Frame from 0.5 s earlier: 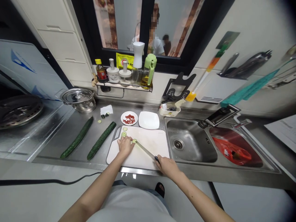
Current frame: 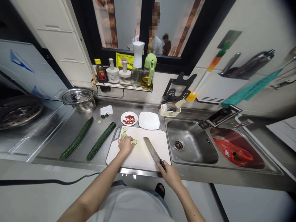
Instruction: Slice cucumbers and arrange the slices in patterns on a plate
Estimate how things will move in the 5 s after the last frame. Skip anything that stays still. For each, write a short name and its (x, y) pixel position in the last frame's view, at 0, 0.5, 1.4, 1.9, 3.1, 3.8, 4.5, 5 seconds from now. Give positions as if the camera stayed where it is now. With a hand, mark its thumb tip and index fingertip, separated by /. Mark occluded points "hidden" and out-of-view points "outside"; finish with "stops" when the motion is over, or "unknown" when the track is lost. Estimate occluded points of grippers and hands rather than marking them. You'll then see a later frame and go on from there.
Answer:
round cucumber slice: (135, 142) (133, 145) (121, 148) (121, 148) (121, 148) hidden hidden hidden
round cucumber slice: (125, 129) (125, 129) (125, 129) (125, 129) (135, 141) stops
left hand: (133, 142)/(133, 141) (131, 144)/(132, 144) (117, 148)/(119, 147) (123, 134)/(122, 132) (134, 139)/(134, 138) (133, 138)/(135, 139) (132, 139)/(132, 138) (132, 140)/(132, 138)

